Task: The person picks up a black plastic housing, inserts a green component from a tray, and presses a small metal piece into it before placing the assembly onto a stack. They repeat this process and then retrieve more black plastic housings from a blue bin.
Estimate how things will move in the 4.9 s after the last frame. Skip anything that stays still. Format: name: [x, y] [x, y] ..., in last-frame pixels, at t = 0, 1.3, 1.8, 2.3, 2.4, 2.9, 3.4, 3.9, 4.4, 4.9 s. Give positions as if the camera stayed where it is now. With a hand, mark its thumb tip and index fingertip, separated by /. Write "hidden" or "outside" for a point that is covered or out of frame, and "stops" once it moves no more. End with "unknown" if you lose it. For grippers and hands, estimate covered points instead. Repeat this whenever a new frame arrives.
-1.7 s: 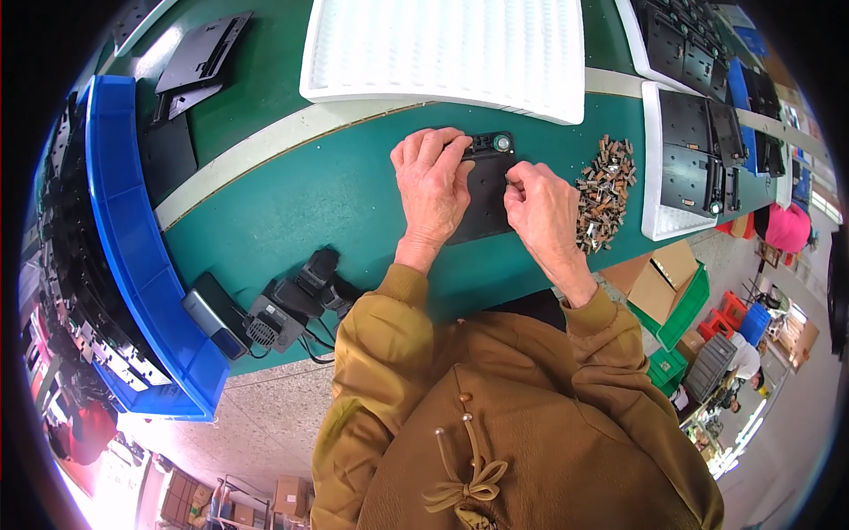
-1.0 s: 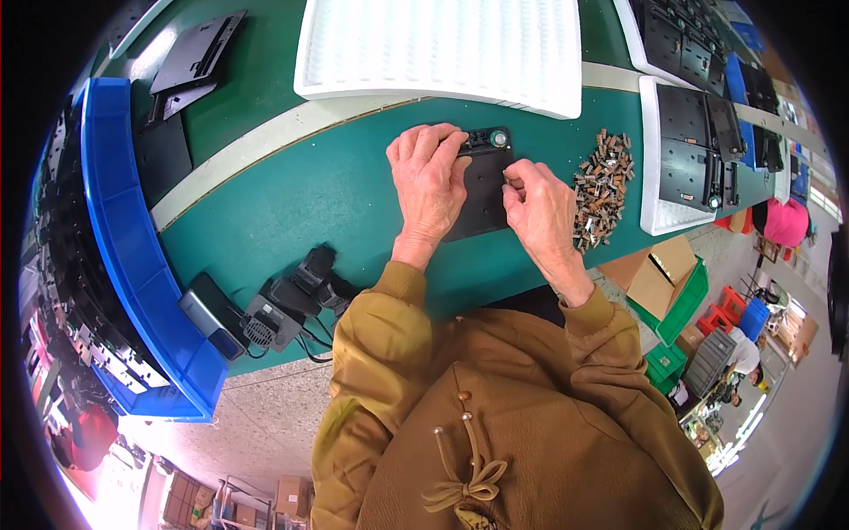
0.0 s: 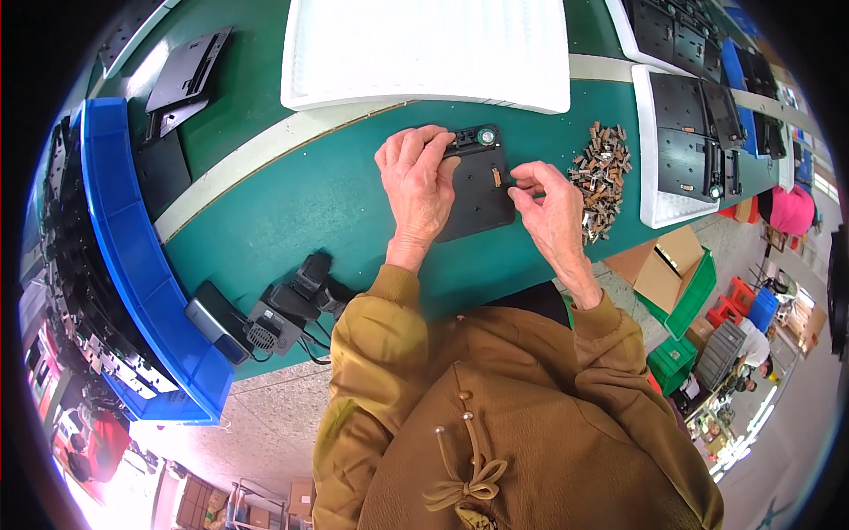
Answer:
black plastic housing: [472, 184] [729, 194] [717, 178] [714, 172] [714, 170] [709, 163] [712, 163] [732, 173] stops
small copper-colored metal piece: [496, 178] [732, 218] [721, 202] [719, 195] [719, 193] [716, 185] [719, 186] hidden hidden hidden
left hand: [451, 161]/[451, 139] [403, 143]/[396, 116] [402, 145]/[394, 121] [400, 147]/[395, 122] [401, 148]/[396, 123] [404, 146]/[395, 123] [412, 147]/[401, 125] [425, 154]/[419, 131] [463, 157]/[452, 135] [464, 164]/[457, 135]
right hand: [513, 193]/[516, 174] [718, 228]/[720, 223] [709, 208]/[709, 205] [708, 195]/[709, 197] [708, 193]/[708, 192] [704, 186]/[705, 186] [706, 188]/[707, 190] [701, 190]/[700, 184] [290, 91]/[270, 60] [238, 47]/[214, 50]

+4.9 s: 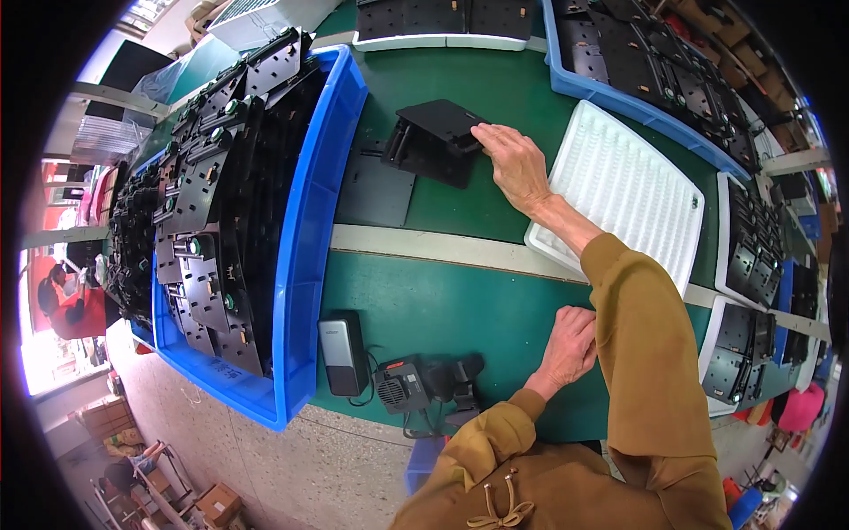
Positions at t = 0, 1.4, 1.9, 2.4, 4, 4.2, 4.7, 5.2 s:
black plastic housing: [444, 125] [591, 351] [594, 355] [598, 360] [592, 353] stops
round green component: hidden hidden [684, 201] hidden [615, 329] [610, 334] [602, 343] [613, 331]
left hand: [596, 340]/[604, 320] [581, 332]/[592, 316] unknown
right hand: [494, 149]/[478, 133] [635, 305]/[631, 295] [684, 205]/[687, 196] [692, 211]/[693, 206] [611, 338]/[618, 326] [609, 342]/[616, 331] [600, 352]/[606, 339] [609, 340]/[616, 325]

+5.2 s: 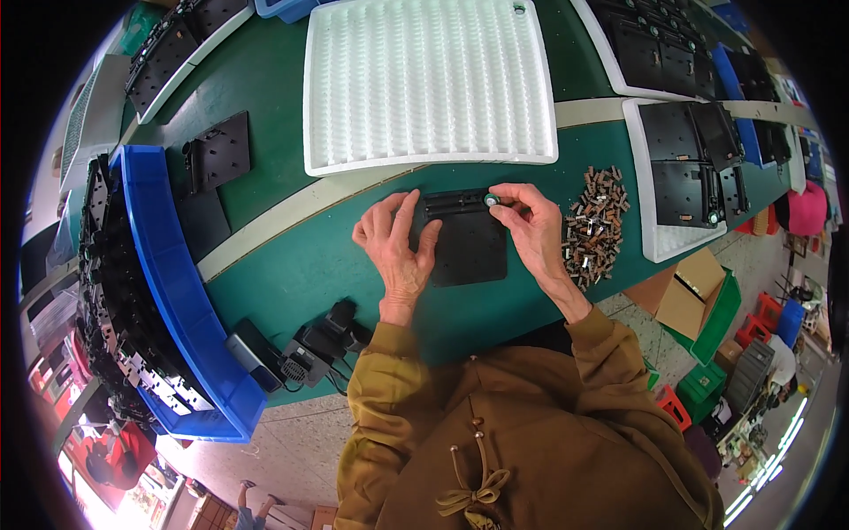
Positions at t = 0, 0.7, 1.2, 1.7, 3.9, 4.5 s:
left hand: [437, 221]/[415, 193] [446, 226]/[438, 197] [444, 229]/[438, 205] stops
right hand: [492, 212]/[490, 192] [492, 212]/[499, 195] [495, 212]/[492, 194] [493, 212]/[497, 202] [493, 211]/[500, 200] [583, 195]/[581, 186]

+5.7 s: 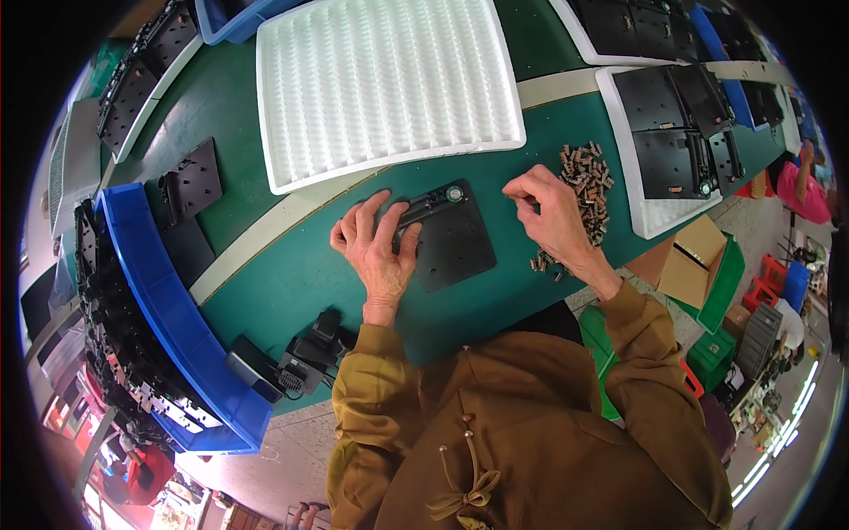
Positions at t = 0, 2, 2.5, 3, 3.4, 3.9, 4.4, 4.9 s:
right hand: [522, 199]/[511, 190] [489, 232]/[483, 217] [483, 236]/[484, 227] [487, 231]/[484, 225] [507, 226]/[496, 204] [495, 232]/[494, 218] [483, 229]/[486, 217] [474, 232]/[477, 223]

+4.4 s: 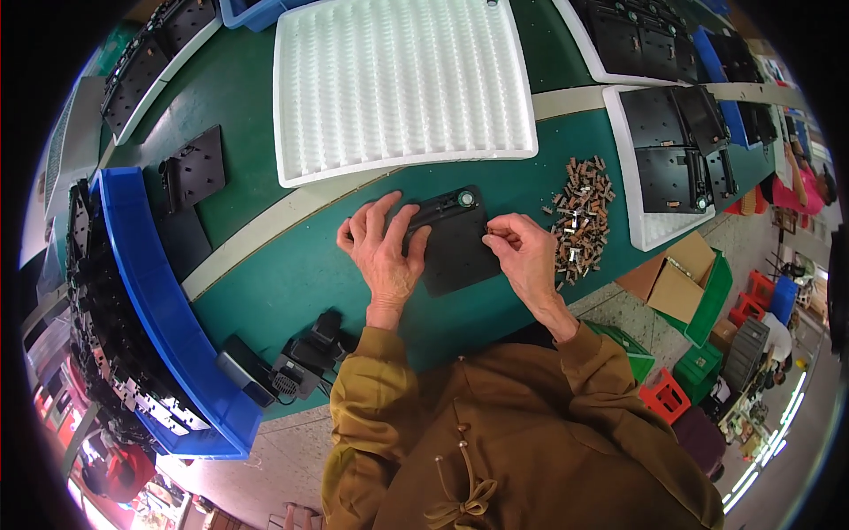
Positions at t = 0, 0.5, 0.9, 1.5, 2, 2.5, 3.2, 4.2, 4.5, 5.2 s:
black plastic housing: [452, 241] [448, 241] [446, 243] [445, 243] [446, 242] [446, 244] [448, 242] [716, 185] [707, 174] [706, 175]
round green component: [466, 199] [466, 199] [466, 199] [466, 199] [466, 199] [466, 199] [459, 200] [749, 206] [738, 192] [733, 192]
small copper-colored metal piece: [487, 232] [477, 235] [473, 236] [468, 236] [476, 231] [475, 234] [474, 239] [727, 212] [717, 199] [711, 199]
left hand: [424, 228]/[414, 211] [421, 230]/[412, 213] [419, 230]/[409, 215] [419, 230]/[409, 214] [419, 230]/[408, 215] [419, 231]/[408, 216] [407, 235]/[390, 208] [379, 226]/[361, 198] [378, 227]/[363, 200] [386, 228]/[369, 201]
right hand: [487, 237]/[491, 226] [478, 240]/[482, 231] [475, 243]/[479, 233] [463, 243]/[474, 237] [478, 239]/[485, 241] [477, 242]/[484, 248] [487, 266]/[489, 260] [717, 219]/[716, 219] [708, 204]/[709, 207] [705, 202]/[702, 206]

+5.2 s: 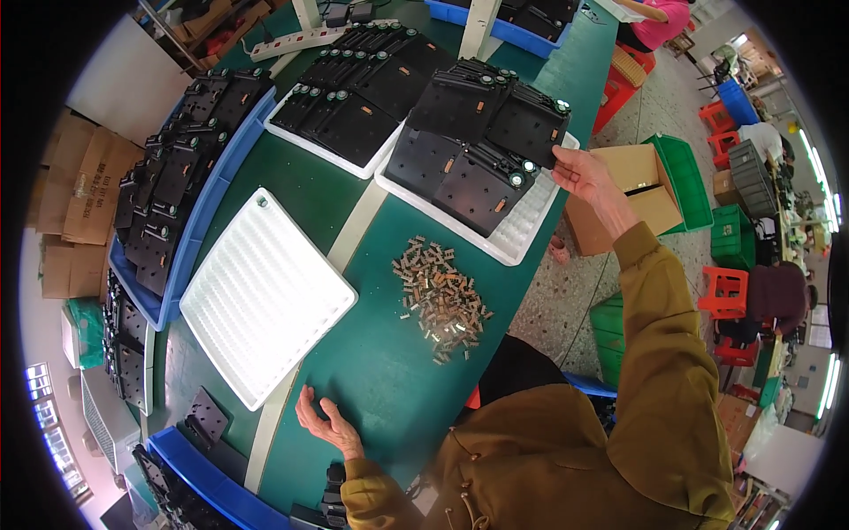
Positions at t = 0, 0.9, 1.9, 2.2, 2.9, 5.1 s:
black plastic housing: [204, 420] [204, 420] [234, 428] [347, 378] [358, 378] [364, 378]
round green component: [261, 200] [261, 200] [261, 200] [261, 200] [261, 200] [343, 355]
left hand: [323, 399]/[305, 387] [337, 386]/[315, 381] [348, 385]/[329, 379] [315, 397]/[299, 390] [354, 366]/[338, 352] [356, 369]/[342, 353]
right hand: [550, 146]/[554, 149] [255, 287]/[254, 280] [284, 437]/[222, 391] [384, 405]/[355, 343] [298, 223]/[286, 214] [362, 348]/[346, 343]

